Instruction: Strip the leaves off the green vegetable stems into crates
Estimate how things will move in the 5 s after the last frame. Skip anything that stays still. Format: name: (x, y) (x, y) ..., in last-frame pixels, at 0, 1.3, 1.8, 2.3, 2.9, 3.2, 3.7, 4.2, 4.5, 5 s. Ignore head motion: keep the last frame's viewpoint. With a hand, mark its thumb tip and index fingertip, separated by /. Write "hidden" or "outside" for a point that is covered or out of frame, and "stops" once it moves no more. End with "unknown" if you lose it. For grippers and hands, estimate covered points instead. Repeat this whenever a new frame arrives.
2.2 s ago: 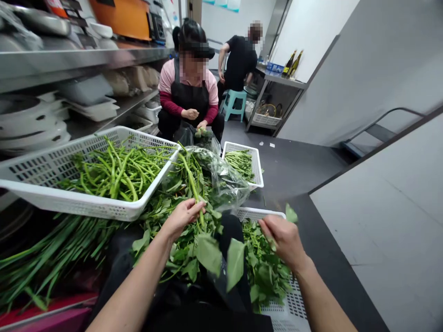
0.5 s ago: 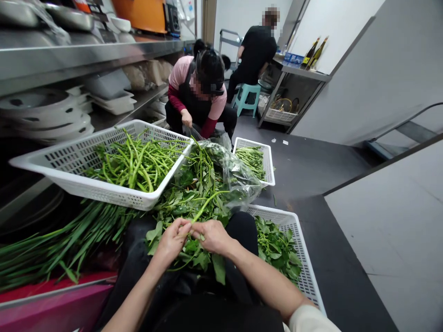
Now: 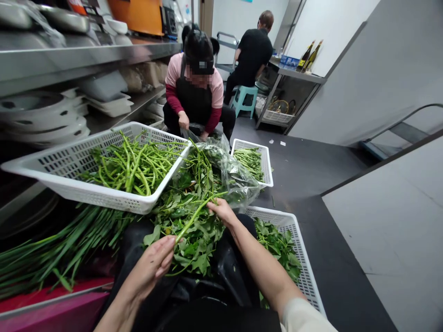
green vegetable stem: hidden hidden hidden hidden (202, 139) (181, 186) (184, 181) (182, 177) (194, 201) (199, 211)
right hand: (207, 203)/(211, 203) (205, 201)/(206, 194) (221, 172)/(216, 182) unknown

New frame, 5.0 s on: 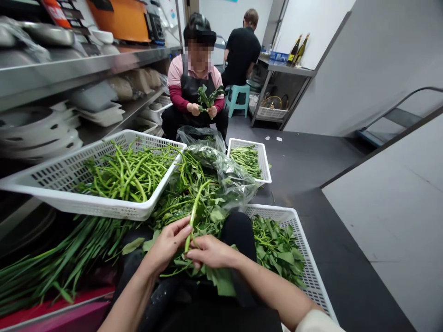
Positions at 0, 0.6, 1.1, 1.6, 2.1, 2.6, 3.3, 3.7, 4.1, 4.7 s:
green vegetable stem: (193, 214) (188, 225) (179, 232) (172, 230) hidden hidden hidden hidden hidden hidden
green vegetable stem: hidden hidden hidden hidden hidden (190, 202) (200, 190) (201, 203) (203, 208) (210, 209)
left hand: (198, 225)/(201, 219) (185, 245)/(191, 238) (170, 266)/(173, 255) (153, 263)/(162, 249) unknown
right hand: (184, 258)/(184, 263) (207, 209)/(212, 204) (209, 200)/(210, 204) (203, 198)/(206, 204) (186, 232)/(188, 219) (196, 201)/(195, 201) (229, 200)/(230, 206) (218, 223)/(219, 230) (202, 224)/(206, 233) (250, 230)/(254, 239)

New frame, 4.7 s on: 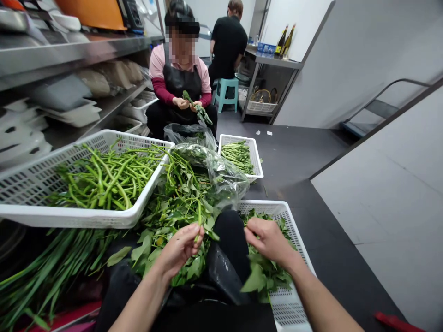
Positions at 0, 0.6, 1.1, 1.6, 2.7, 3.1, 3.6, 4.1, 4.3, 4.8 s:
green vegetable stem: (200, 214) (183, 228) (176, 232) (122, 197) hidden hidden hidden hidden hidden hidden
green vegetable stem: hidden hidden hidden hidden (171, 192) (165, 204) (187, 222) (187, 239) (186, 242) (179, 233)
left hand: (207, 227)/(204, 235) (179, 257)/(177, 272) (169, 254)/(168, 270) (127, 210)/(138, 213) (176, 189)/(169, 198) (185, 200)/(180, 209) (200, 242)/(200, 233) (179, 257)/(186, 245) (177, 264)/(181, 249) (174, 260)/(173, 252)
right hand: (243, 231)/(248, 240) (209, 195)/(212, 203) (188, 213)/(190, 209) (183, 239)/(182, 219) (199, 210)/(202, 214) (180, 224)/(183, 235) (238, 242)/(239, 216) (178, 261)/(183, 254) (185, 250)/(196, 255) (187, 245)/(190, 232)

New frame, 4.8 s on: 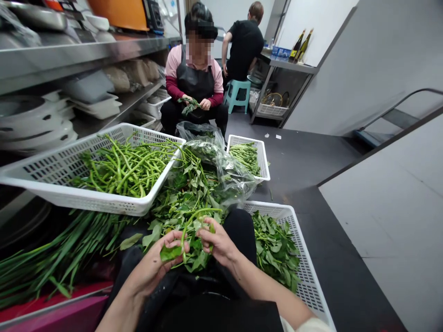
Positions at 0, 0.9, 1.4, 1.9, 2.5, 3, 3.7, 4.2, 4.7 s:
green vegetable stem: (190, 221) (186, 234) hidden hidden hidden hidden hidden hidden hidden
green vegetable stem: hidden hidden hidden (200, 172) (201, 174) (195, 196) (190, 192) (169, 180) (174, 196)
left hand: (187, 245)/(184, 239) (183, 251)/(179, 254) (159, 187)/(160, 182) (186, 223)/(188, 220) (201, 171)/(198, 171) (167, 163)/(168, 162) (153, 166)/(154, 163) (160, 165)/(154, 166) (173, 181)/(172, 177)
right hand: (197, 233)/(200, 223) (195, 230)/(199, 238) (204, 186)/(204, 187) (199, 187)/(203, 188) (200, 178)/(195, 183) (229, 199)/(226, 205) (222, 212)/(222, 219) (216, 203)/(217, 204) (267, 198)/(273, 209)

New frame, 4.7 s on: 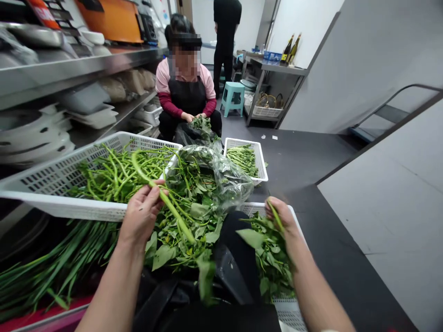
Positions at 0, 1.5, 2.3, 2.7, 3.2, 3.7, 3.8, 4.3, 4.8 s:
green vegetable stem: (167, 201) (194, 206) (186, 210) (175, 212) (181, 194) (118, 158) hidden hidden hidden
green vegetable stem: hidden (168, 195) (168, 195) (168, 195) (168, 195) (171, 198) (171, 199) (176, 201) (188, 198)
left hand: (165, 186)/(164, 183) (184, 232)/(184, 246) (169, 245)/(170, 257) (168, 238)/(168, 247) (178, 229)/(180, 234) (130, 173)/(132, 177) (163, 186)/(160, 192) (188, 170)/(186, 173) (174, 170)/(172, 172)
right hand: (261, 198)/(267, 208) (197, 202)/(203, 201) (201, 194)/(206, 196) (199, 196)/(200, 195) (175, 235)/(177, 243) (188, 217)/(189, 216) (183, 217)/(184, 216) (208, 190)/(203, 194) (206, 222)/(209, 231)

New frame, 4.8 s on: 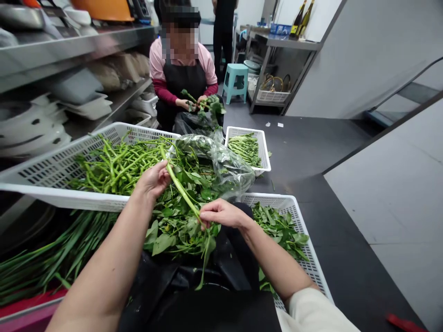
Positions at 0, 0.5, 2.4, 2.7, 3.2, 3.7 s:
green vegetable stem: (181, 190) (167, 181) (166, 211) (160, 197) (161, 202) (159, 201)
left hand: (167, 161)/(164, 163) (166, 170)/(162, 170) (164, 221)/(159, 230) (164, 203)/(164, 208) (165, 205)/(164, 212) (159, 203)/(157, 210)
right hand: (200, 215)/(203, 223) (211, 187)/(210, 192) (198, 178)/(207, 185) (171, 210)/(177, 215) (177, 204)/(182, 213) (164, 253)/(171, 254)

